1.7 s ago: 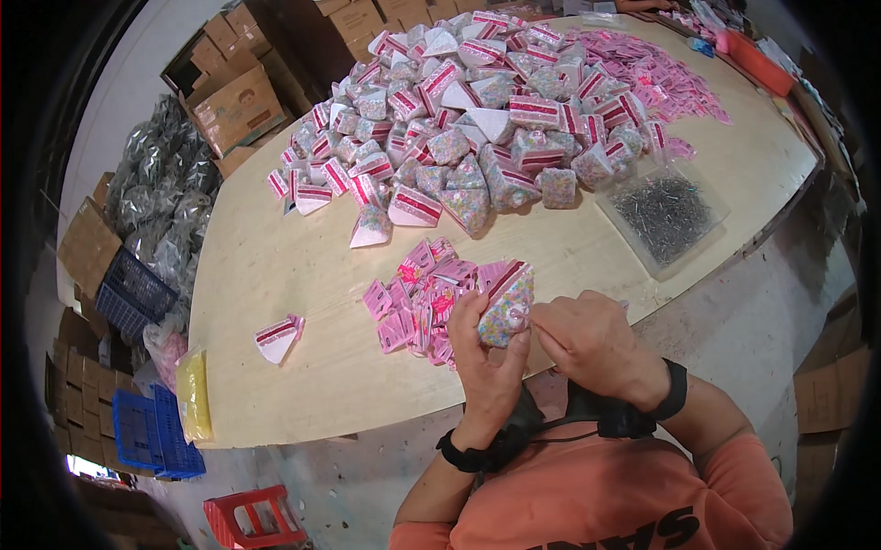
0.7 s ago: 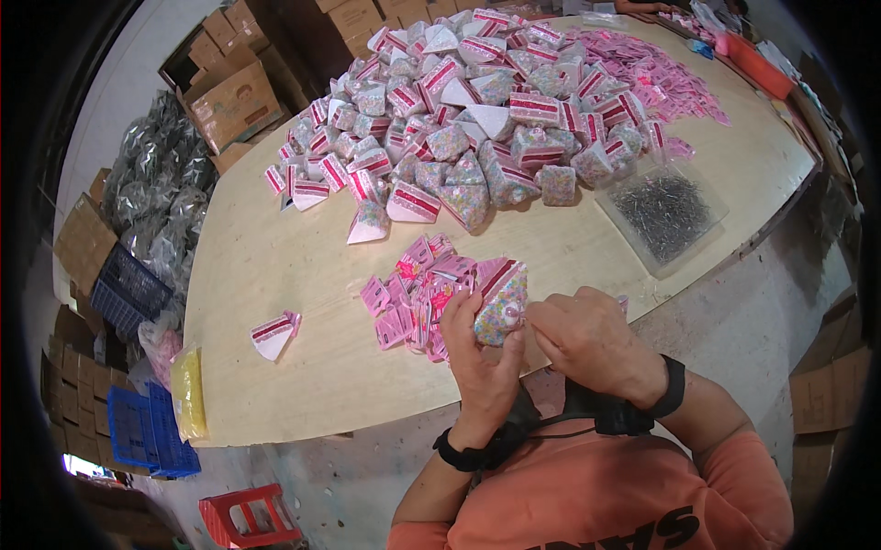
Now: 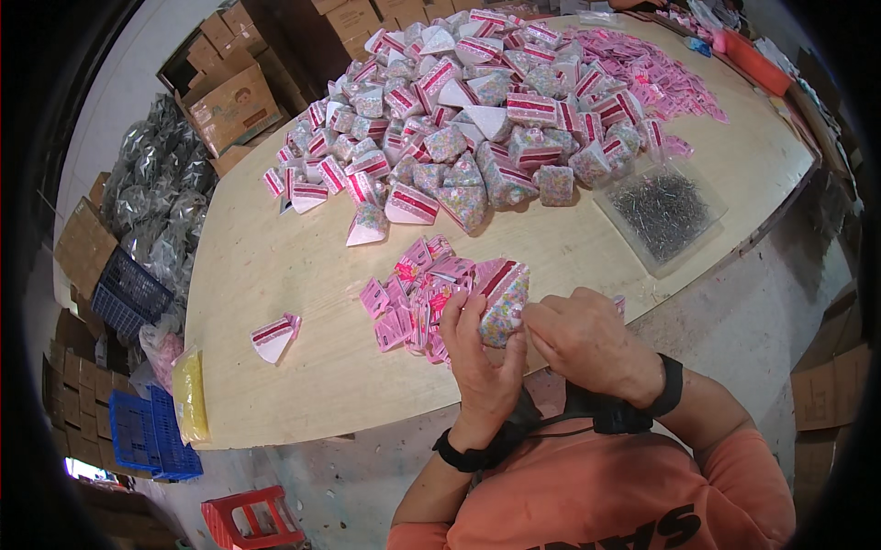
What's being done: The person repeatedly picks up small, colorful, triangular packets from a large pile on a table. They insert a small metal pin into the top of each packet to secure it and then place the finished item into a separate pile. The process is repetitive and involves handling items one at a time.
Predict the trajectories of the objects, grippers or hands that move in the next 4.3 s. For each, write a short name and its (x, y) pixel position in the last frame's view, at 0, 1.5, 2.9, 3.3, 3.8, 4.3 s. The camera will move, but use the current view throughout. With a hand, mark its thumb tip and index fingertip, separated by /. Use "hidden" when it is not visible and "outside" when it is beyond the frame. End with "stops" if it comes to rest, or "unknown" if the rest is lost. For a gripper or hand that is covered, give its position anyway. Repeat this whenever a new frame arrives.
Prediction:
triangular cake-slice packet with sprinkles: (504, 302) (248, 343) (243, 360) stops
pink paper tag: hidden hidden hidden (404, 336) (413, 334) (446, 343)
left hand: (515, 333)/(481, 297) (249, 344)/(240, 349) (403, 351)/(382, 327) (412, 356)/(392, 329) (423, 354)/(400, 329) (451, 361)/(436, 330)
right hand: (529, 337)/(535, 326) (650, 237)/(648, 242) (681, 218)/(680, 215) (686, 209)/(683, 210) (683, 209)/(688, 198) (670, 213)/(667, 211)

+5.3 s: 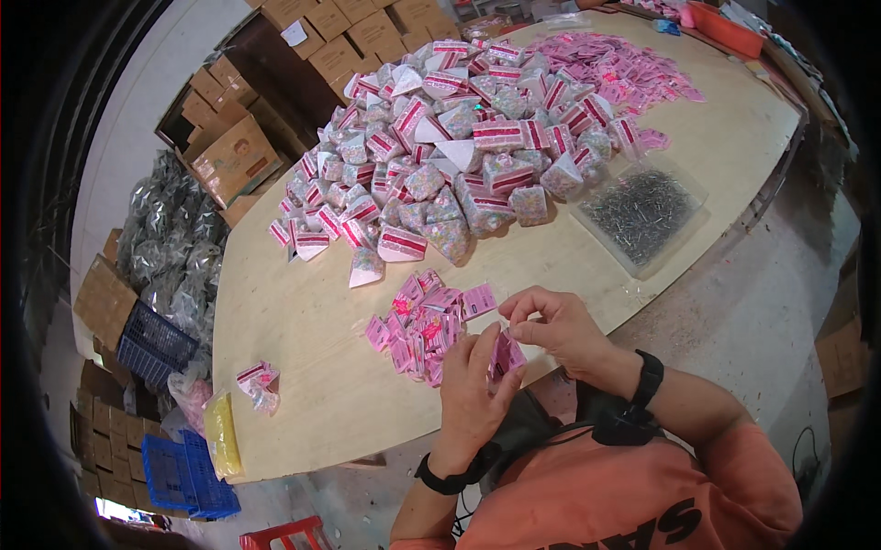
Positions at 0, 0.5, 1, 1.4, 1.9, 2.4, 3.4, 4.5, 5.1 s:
triangular cake-slice packet with sprinkles: (447, 241) (447, 241) (447, 241) (447, 241) (447, 241) (447, 241) (445, 244) (462, 304) (426, 332)
pink paper tag: (507, 355) (513, 354) (516, 372) (543, 395) (547, 402) hidden hidden hidden hidden
small metal pin: (507, 326) (506, 302) (492, 339) (494, 369) (496, 377) (487, 362) (554, 311) (504, 327) (462, 355)
left hand: (518, 370)/(494, 327) (520, 372)/(489, 337) (483, 347)/(479, 352) (496, 367)/(495, 325) (498, 382)/(492, 372) (478, 359)/(484, 372) (435, 238)/(424, 246) (494, 325)/(415, 282) (476, 345)/(381, 313)
right hand: (513, 328)/(515, 326) (517, 320)/(514, 319) (505, 324)/(498, 333) (498, 356)/(501, 368) (500, 370)/(501, 377) (495, 377)/(495, 362) (562, 317)/(560, 311) (524, 338)/(510, 318) (481, 366)/(481, 356)

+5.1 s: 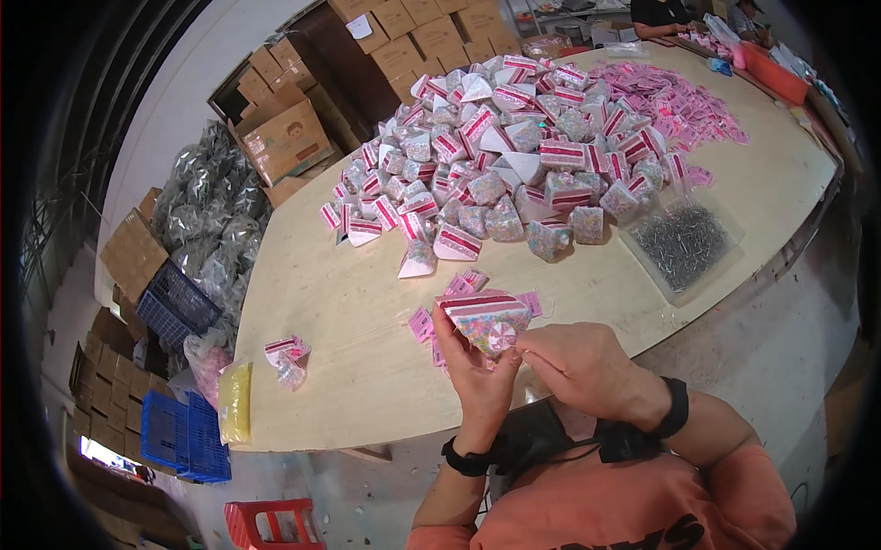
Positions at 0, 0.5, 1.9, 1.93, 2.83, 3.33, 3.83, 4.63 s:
triangular cake-slice packet with sprinkles: (486, 322) (487, 325) (496, 333) (495, 333) (491, 327) (487, 329) (481, 329) (409, 353)
left hand: (526, 343)/(438, 302) (523, 343)/(438, 308) (511, 351)/(453, 307) (511, 351)/(455, 305) (522, 348)/(464, 302) (518, 352)/(463, 304) (515, 355)/(460, 307) (426, 360)/(413, 346)
right hand: (533, 361)/(534, 351) (536, 358)/(537, 350) (540, 356)/(535, 348) (540, 356)/(535, 348) (541, 357)/(537, 345) (535, 353)/(532, 343) (524, 349)/(523, 332) (530, 338)/(535, 341)

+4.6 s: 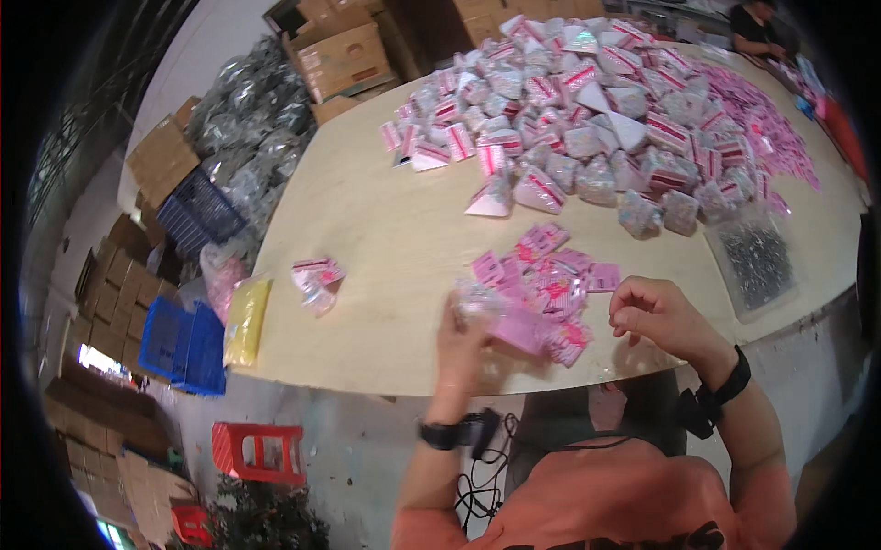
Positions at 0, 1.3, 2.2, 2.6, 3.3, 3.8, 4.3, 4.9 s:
triangular cake-slice packet with sprinkles: (478, 301) (332, 279) stops
pink paper tag: hidden hidden hidden (540, 280) (561, 301) (603, 323) (619, 330) (631, 338)
small metal pin: hidden hidden hidden hidden hidden (718, 273) (652, 291) (634, 309)
left hand: (487, 312)/(470, 292) (498, 266)/(499, 275) (501, 256)/(506, 273) (524, 265)/(526, 277) (542, 270)/(546, 287) (589, 285)/(593, 296) (619, 293)/(622, 305) (611, 292)/(621, 301)
right hand: (619, 316)/(621, 319) (763, 264)/(764, 262) (771, 249)/(763, 243) (768, 250)/(763, 232) (767, 255)/(765, 256) (725, 272)/(720, 280) (663, 329)/(659, 320) (649, 326)/(641, 314)

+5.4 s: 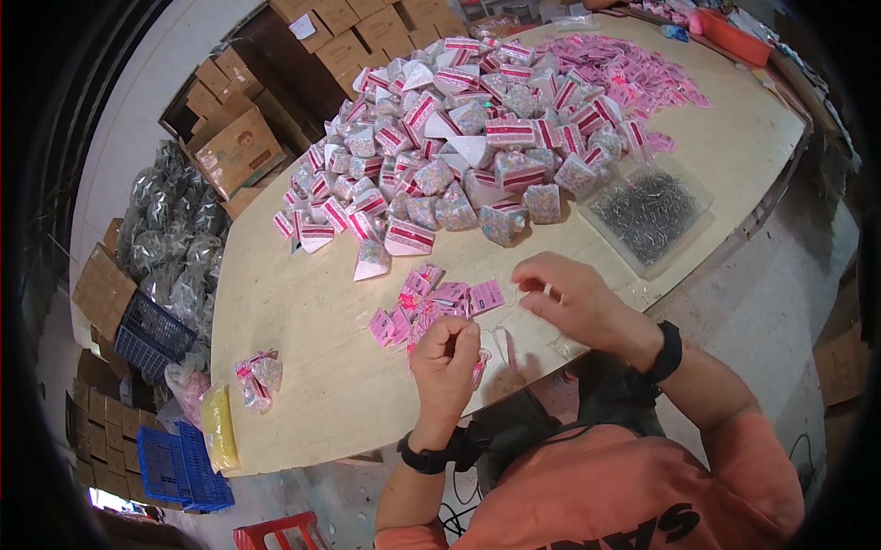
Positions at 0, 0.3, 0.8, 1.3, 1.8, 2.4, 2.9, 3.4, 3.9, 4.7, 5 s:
triangular cake-slice packet with sprinkles: (502, 223) (502, 223) (502, 223) (502, 223) (502, 223) (502, 223) (496, 226) (478, 299) (446, 318) (419, 325) (420, 326)
pink paper tag: (504, 346) (498, 333) (558, 378) (539, 374) (576, 357) (612, 338) (616, 340) hidden hidden hidden hidden
small metal pin: hidden hidden hidden hidden (514, 341) (570, 289) (574, 293) (526, 325) (483, 348) hidden hidden
left hand: (474, 326)/(476, 330) (474, 324)/(476, 331) (506, 356)/(510, 311) (511, 344)/(505, 348) (508, 338)/(510, 350) (499, 235)/(483, 225) (502, 242)/(480, 227) (491, 329)/(451, 296) (446, 352)/(425, 306) (436, 360)/(397, 316) (439, 361)/(395, 319)
right hand: (528, 305)/(521, 287) (517, 326)/(499, 314) (508, 338)/(512, 354) (518, 345)/(516, 347) (520, 352)/(521, 341) (575, 288)/(574, 293) (581, 292)/(577, 297) (543, 335)/(533, 319) (503, 363)/(489, 342) (466, 365)/(468, 354) (468, 364)/(470, 353)

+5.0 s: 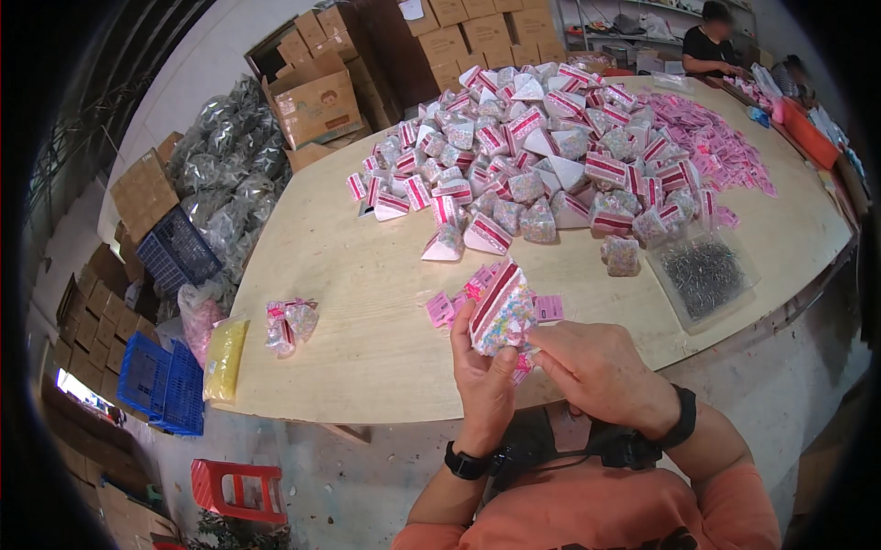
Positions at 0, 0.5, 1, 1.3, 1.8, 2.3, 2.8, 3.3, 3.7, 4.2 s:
triangular cake-slice packet with sprinkles: (502, 312) (503, 314) (507, 312) (505, 313) (461, 330) (451, 334) (460, 332) (467, 330) stops
left hand: (514, 348)/(472, 302) (517, 351)/(472, 304) (519, 347)/(477, 305) (515, 349)/(480, 307) (466, 365)/(453, 326) (459, 365)/(439, 326) (466, 363)/(444, 324) (475, 359)/(450, 321) (486, 355)/(439, 322) (488, 355)/(433, 325)
right hand: (542, 357)/(547, 347) (543, 358)/(544, 344) (546, 356)/(546, 340) (543, 354)/(545, 344) (483, 373)/(481, 361) (476, 373)/(479, 364) (485, 371)/(487, 360) (499, 369)/(497, 355) (506, 363)/(509, 353) (508, 357)/(512, 352)

